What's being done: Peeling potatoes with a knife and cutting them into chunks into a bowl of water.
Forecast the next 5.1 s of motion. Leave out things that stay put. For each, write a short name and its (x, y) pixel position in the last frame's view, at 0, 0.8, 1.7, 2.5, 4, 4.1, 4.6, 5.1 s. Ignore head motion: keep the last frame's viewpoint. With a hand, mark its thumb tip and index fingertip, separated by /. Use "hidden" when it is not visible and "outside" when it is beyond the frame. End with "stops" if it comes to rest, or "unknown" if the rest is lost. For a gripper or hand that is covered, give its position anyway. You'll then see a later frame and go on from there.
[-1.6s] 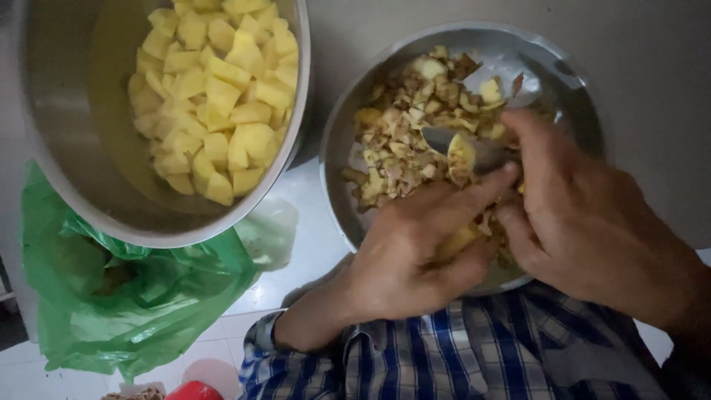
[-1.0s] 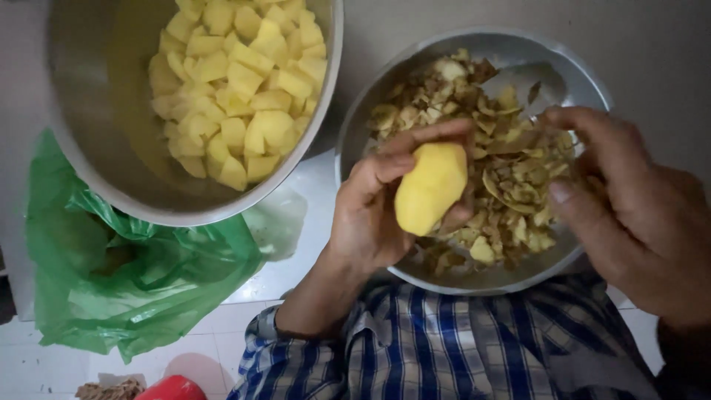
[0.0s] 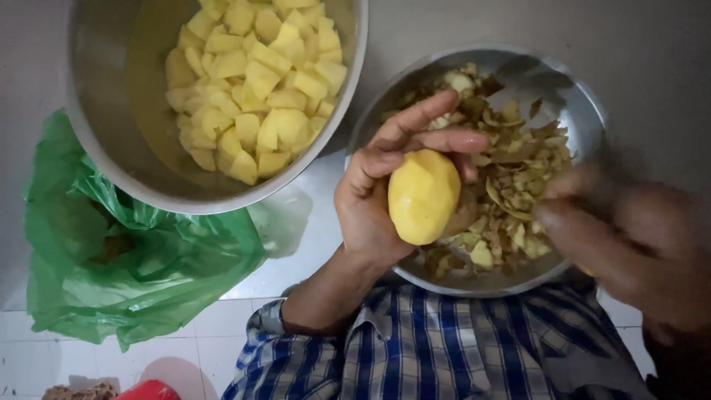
knife with yellow handle: (594, 211) (563, 211) (481, 211) (473, 206) (446, 229) (445, 235) (448, 243) (484, 199)
peeled potato: (423, 197) (431, 189) (427, 147) (432, 156) (420, 202) (418, 207) (415, 220) (438, 193)
left hand: (397, 159)/(452, 102) (357, 131)/(423, 72) (350, 82)/(421, 86) (377, 90)/(429, 94) (406, 147)/(419, 191) (397, 138)/(412, 193) (400, 170)/(393, 211) (396, 122)/(419, 150)
right hand: (556, 224)/(546, 232) (510, 255)/(514, 216) (469, 230)/(478, 208) (462, 224)/(473, 203) (441, 250)/(449, 248) (436, 259)/(432, 244) (432, 261)/(429, 259) (440, 235)/(439, 167)

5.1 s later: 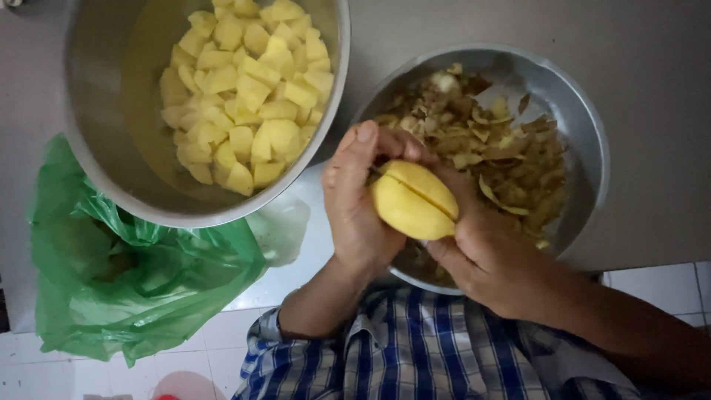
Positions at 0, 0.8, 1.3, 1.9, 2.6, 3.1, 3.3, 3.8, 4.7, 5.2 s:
knife with yellow handle: (470, 199) (525, 121) (493, 191) (475, 193) (490, 183) (473, 201) (468, 192) (486, 183) (517, 169) (551, 145)
peeled potato: (414, 200) (458, 144) (429, 127) (432, 146) (446, 123) (433, 162) (432, 154) (432, 175) (449, 172) (418, 140)
peeled potato wedge: hidden hidden hidden hidden hidden hidden hidden hidden (465, 118) (498, 99)
left hand: (367, 133)/(393, 158) (486, 114)/(493, 110) (400, 40)/(422, 88) (406, 56)/(434, 104) (368, 42)/(480, 50) (328, 73)/(463, 143) (336, 60)/(457, 133) (402, 61)/(400, 152) (478, 148)/(500, 77) (388, 103)/(427, 49)
right hand: (426, 240)/(420, 171) (529, 134)/(512, 125) (484, 213)/(486, 199) (461, 205)/(465, 174) (476, 200)/(456, 183) (462, 212)/(471, 140) (455, 214)/(461, 210) (447, 211)/(447, 213) (514, 185)/(487, 137) (529, 160)/(516, 113)

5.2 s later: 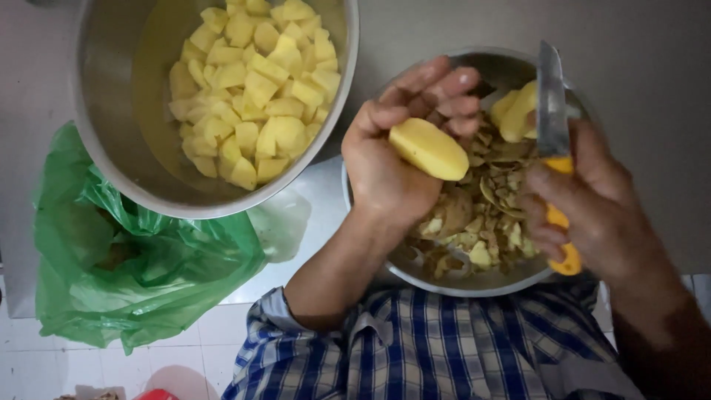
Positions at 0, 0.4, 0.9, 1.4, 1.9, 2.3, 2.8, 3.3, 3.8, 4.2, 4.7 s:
knife with yellow handle: (555, 161) (496, 158) (439, 207) (439, 212) (433, 211) (415, 220) (597, 101) (635, 90) (663, 110) (491, 181) (454, 206)
peeled potato: (429, 149) (428, 165) (403, 158) (399, 169) (399, 182) (391, 204) hidden hidden hidden hidden hidden
peeled potato wedge: (522, 111) (522, 111) (522, 111) (522, 111) (522, 111) (522, 111) (522, 111) (522, 111) (548, 73) (404, 128) (384, 168)
left hand: (401, 112)/(442, 62) (395, 163)/(454, 101) (381, 187)/(427, 92) (383, 202)/(432, 107) (387, 203)/(435, 133) (393, 200)/(393, 153) (251, 89)/(266, 91) (497, 112)/(474, 139) (534, 102)/(524, 69) (407, 119)/(436, 60) (359, 93)/(451, 110)
right hand: (534, 175)/(523, 129) (477, 173)/(486, 105) (432, 232)/(449, 227) (431, 237)/(451, 242) (428, 240)/(441, 247) (415, 249)/(424, 237) (567, 125)/(589, 96) (597, 112)/(611, 107) (624, 130)/(636, 132) (489, 207)/(484, 188) (446, 231)/(459, 227)

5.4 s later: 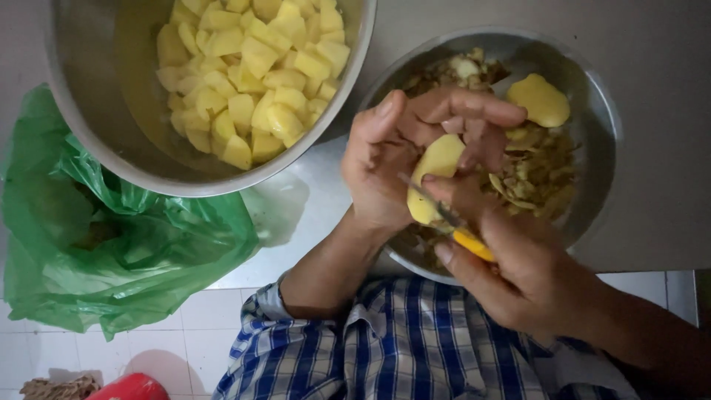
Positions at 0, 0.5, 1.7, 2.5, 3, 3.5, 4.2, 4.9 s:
knife with yellow handle: (460, 231) (476, 218) (335, 158) (601, 41) (700, 102) (639, 90) (590, 89) (490, 185)
peeled potato half: (538, 101) (538, 101) (538, 101) (538, 101) (553, 95) (569, 90) (505, 144) (453, 128)
peeled potato wedge: (434, 178) (426, 182) (227, 172) hidden hidden hidden hidden hidden
left hand: (395, 100)/(513, 114) (377, 85)/(502, 114) (188, 75)/(222, 137) (484, 77)/(473, 45) (571, 111)/(567, 89) (546, 78)/(562, 79) (482, 123)/(514, 101) (418, 48)/(452, 96)
right hand: (446, 255)/(429, 186) (471, 247)/(473, 236) (335, 198)/(352, 203) (567, 66)/(597, 105) (663, 121)/(667, 109) (596, 115)/(604, 99) (550, 109)/(558, 106) (477, 205)/(498, 212)

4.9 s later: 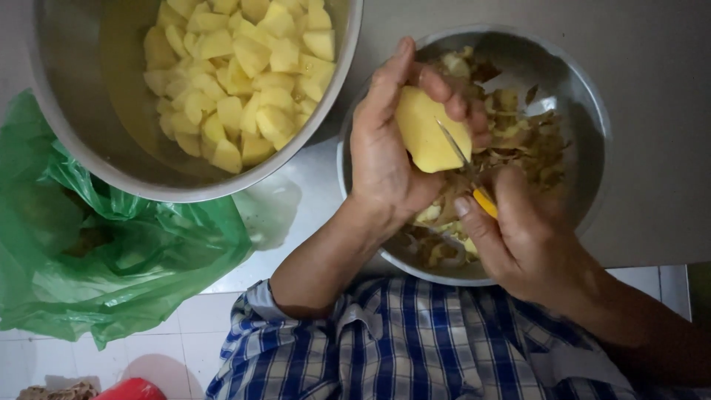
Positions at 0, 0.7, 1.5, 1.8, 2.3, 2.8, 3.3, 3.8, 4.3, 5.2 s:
knife with yellow handle: (475, 187) (469, 183) (476, 202) (493, 185) (529, 151) (515, 144) (492, 151) (526, 139) (495, 125) (500, 153)
peeled potato half: (433, 131) (436, 137) (445, 174) (457, 154) (473, 132) (470, 138) (450, 151) (446, 147) (447, 148) (431, 155)
left hand: (398, 49)/(433, 98) (403, 54)/(438, 106) (401, 54)/(411, 157) (439, 91)/(438, 116) (437, 69)/(473, 77) (416, 75)/(461, 57) (410, 91)/(447, 83) (410, 92)/(444, 82) (408, 97)/(485, 69) (381, 104)/(463, 72)
right hand: (463, 207)/(484, 214) (455, 190)/(467, 152) (455, 219)/(460, 225) (459, 205)/(460, 208) (507, 181)/(504, 122) (477, 184)/(492, 102) (463, 175)/(476, 152) (492, 158)/(493, 122) (476, 155)/(487, 98) (468, 183)/(496, 111)

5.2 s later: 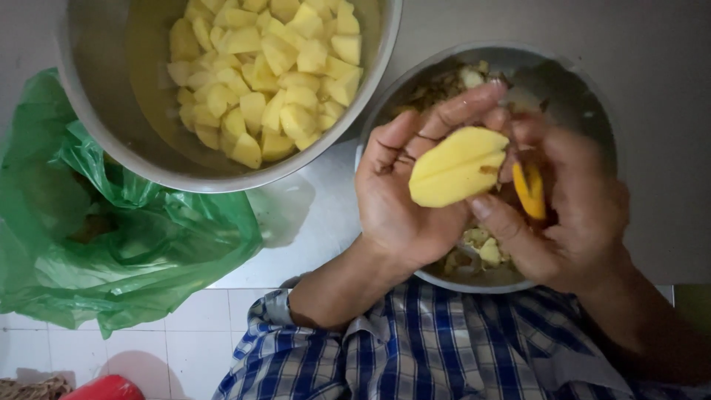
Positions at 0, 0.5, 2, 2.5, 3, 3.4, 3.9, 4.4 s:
knife with yellow handle: (522, 169) (595, 140) (472, 212) (470, 224) (462, 234) (457, 221) (369, 154) (314, 65)
peeled potato half: (458, 167) (444, 160) (445, 177) (437, 184) (434, 203) (427, 193) (312, 139) hidden
left hand: (409, 114)/(495, 89) (422, 128)/(469, 78) (405, 107)/(484, 104) (416, 122)/(489, 150) (452, 159)/(472, 206) (442, 136)/(446, 189) (271, 48)/(279, 98) outside
right hand: (487, 196)/(522, 128) (553, 157)/(572, 121) (469, 240)/(481, 231) (465, 251)/(480, 250) (456, 256)/(477, 246) (445, 236)/(463, 220) (370, 199)/(383, 192) (314, 103)/(338, 105)

